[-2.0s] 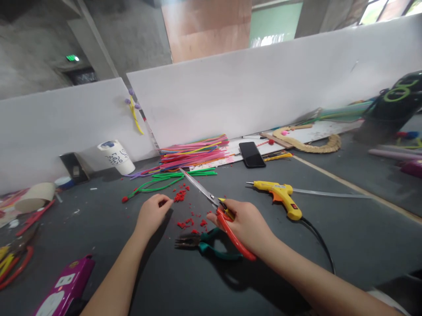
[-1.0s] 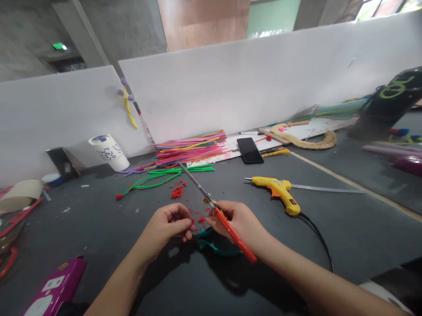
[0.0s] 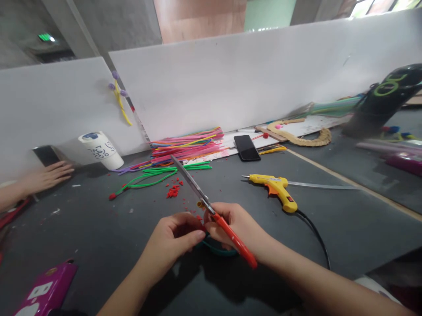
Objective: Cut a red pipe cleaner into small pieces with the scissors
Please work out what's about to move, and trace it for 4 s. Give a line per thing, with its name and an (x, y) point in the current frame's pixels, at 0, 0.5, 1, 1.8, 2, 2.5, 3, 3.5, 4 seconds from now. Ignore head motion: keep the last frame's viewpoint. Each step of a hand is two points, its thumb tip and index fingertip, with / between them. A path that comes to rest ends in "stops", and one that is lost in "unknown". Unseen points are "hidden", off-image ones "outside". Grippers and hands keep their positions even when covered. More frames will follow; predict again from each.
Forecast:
scissors with red and yellow handles: (210, 209) (211, 207) (211, 209) (206, 218) stops
short red pipe cleaner piece: (202, 227) (200, 225) (200, 222) (186, 215) (183, 213) (173, 208) (171, 206) stops
left hand: (205, 234)/(203, 229) (206, 231)/(202, 232) (201, 231)/(199, 231) (203, 232)/(206, 236) (203, 233)/(207, 236) (174, 211)/(172, 209) stops
right hand: (213, 234)/(212, 231) (207, 229)/(207, 229) (209, 225)/(214, 228) (211, 235)/(212, 235) (212, 236)/(214, 234) (203, 241)/(217, 227) (208, 234)/(223, 229) (206, 233)/(222, 230) (204, 233)/(221, 231)

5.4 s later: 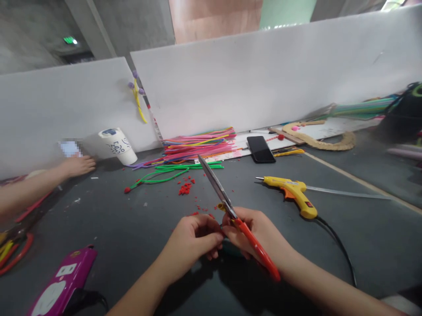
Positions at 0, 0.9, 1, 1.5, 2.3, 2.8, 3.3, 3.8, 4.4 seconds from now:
scissors with red and yellow handles: (231, 212) (227, 211) (227, 211) (226, 214) (223, 218) (223, 218) (222, 219) (222, 218) (229, 210)
short red pipe cleaner piece: (221, 232) (203, 215) (201, 213) (191, 203) (188, 201) (188, 200) (187, 199) (186, 199) hidden
left hand: (224, 237)/(223, 239) (213, 234)/(222, 235) (213, 234)/(222, 235) (194, 206)/(192, 208) (191, 205)/(190, 204) (192, 205)/(191, 206) (191, 205)/(191, 204) (190, 204)/(189, 200) (223, 232)/(222, 233)
right hand: (228, 233)/(229, 235) (229, 233)/(229, 233) (226, 230)/(228, 233) (222, 235)/(238, 227) (221, 234)/(236, 231) (221, 233)/(237, 231) (220, 233)/(237, 233) (220, 233)/(239, 233) (226, 226)/(228, 232)

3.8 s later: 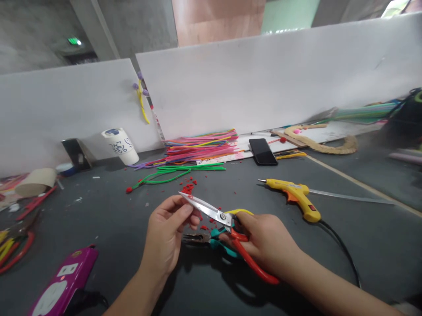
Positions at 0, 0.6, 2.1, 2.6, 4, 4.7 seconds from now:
scissors with red and yellow handles: (225, 219) (233, 211) (226, 210) (232, 207) (227, 218) (225, 221)
short red pipe cleaner piece: (190, 200) hidden hidden (220, 222) (192, 204) (188, 201)
left hand: (194, 204)/(192, 201) (226, 234)/(225, 235) (216, 231)/(222, 232) (222, 222)/(218, 224) (194, 209)/(194, 207) (190, 206)/(189, 210)
right hand: (223, 234)/(241, 235) (229, 227)/(231, 234) (227, 230)/(226, 230) (226, 225)/(226, 224) (227, 233)/(240, 228) (224, 235)/(237, 233)

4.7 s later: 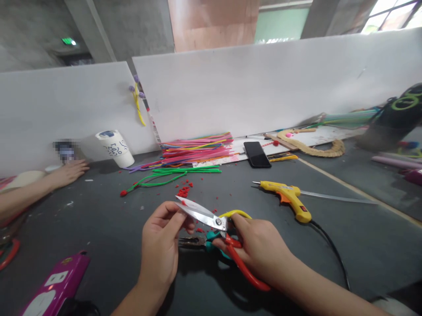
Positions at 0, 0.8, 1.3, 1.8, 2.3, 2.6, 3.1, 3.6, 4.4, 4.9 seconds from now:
scissors with red and yellow handles: (220, 224) (221, 222) (221, 222) (220, 222) (221, 222) (221, 222) (224, 217) (228, 209) (221, 215) (219, 214)
short red pipe cleaner piece: (183, 204) (184, 205) (185, 204) (184, 204) (184, 203) (183, 202) (191, 207) (215, 230) hidden hidden
left hand: (186, 209)/(185, 213) (186, 209)/(186, 211) (187, 209)/(187, 211) (186, 210)/(186, 209) (187, 210)/(186, 210) (186, 209)/(184, 208) (193, 212)/(192, 213) (219, 234)/(217, 237) (213, 240)/(221, 241) (209, 240)/(219, 240)
right hand: (219, 238)/(233, 235) (218, 242)/(235, 235) (220, 238)/(235, 234) (219, 237)/(234, 234) (219, 238)/(234, 236) (218, 236)/(234, 235) (222, 230)/(237, 235) (228, 228)/(230, 232) (227, 238)/(228, 237) (225, 236)/(229, 236)

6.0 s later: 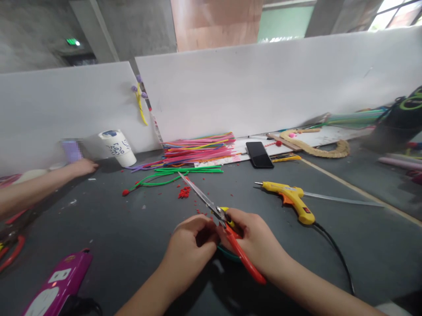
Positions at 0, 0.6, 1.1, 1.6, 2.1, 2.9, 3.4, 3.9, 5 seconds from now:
scissors with red and yellow handles: (221, 216) (224, 216) (223, 221) (223, 222) (222, 222) (226, 212) (227, 214) (225, 218) (233, 203)
short red pipe cleaner piece: hidden (189, 204) (188, 205) (187, 204) (187, 204) (200, 214) hidden hidden (216, 226)
left hand: (212, 239)/(219, 240) (193, 208)/(191, 211) (189, 209)/(188, 207) (189, 208)/(188, 205) (190, 206)/(190, 204) (202, 217)/(200, 218) (218, 241)/(221, 240) (217, 245)/(221, 245) (219, 228)/(214, 236)
right hand: (224, 233)/(228, 237) (222, 236)/(237, 231) (223, 239)/(235, 232) (222, 238)/(235, 233) (222, 237)/(237, 235) (224, 228)/(237, 235) (226, 236)/(228, 239) (229, 237)/(229, 236) (220, 219)/(226, 229)

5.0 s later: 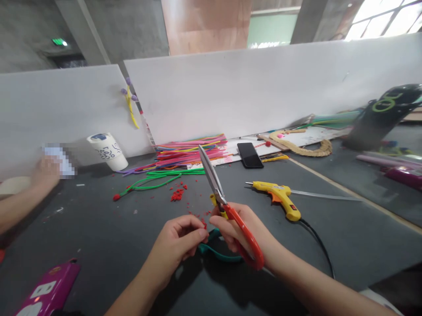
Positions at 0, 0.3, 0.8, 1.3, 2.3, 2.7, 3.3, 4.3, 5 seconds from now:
scissors with red and yellow handles: (223, 204) (219, 209) (218, 204) (220, 199) (219, 202) (219, 203) (212, 209) (220, 209) (218, 203)
short red pipe cleaner piece: (205, 227) (207, 229) (188, 209) (172, 194) (175, 197) stops
short red pipe cleaner piece: hidden hidden (194, 232) (194, 232) (195, 232) (196, 227) (209, 226) (208, 218) (213, 220)
left hand: (209, 229)/(205, 238) (207, 228)/(201, 244) (186, 212)/(185, 218) (171, 193)/(169, 193) (190, 231)/(190, 235) (190, 227)/(192, 230) (203, 230)/(209, 231) (211, 218)/(211, 233) (212, 223)/(211, 227)
right hand: (210, 220)/(216, 230) (211, 228)/(217, 232) (208, 220)/(219, 224) (216, 211)/(224, 218) (216, 217)/(221, 222) (215, 218)/(222, 222) (215, 228)/(214, 229) (214, 225)/(215, 228) (215, 224)/(217, 225)

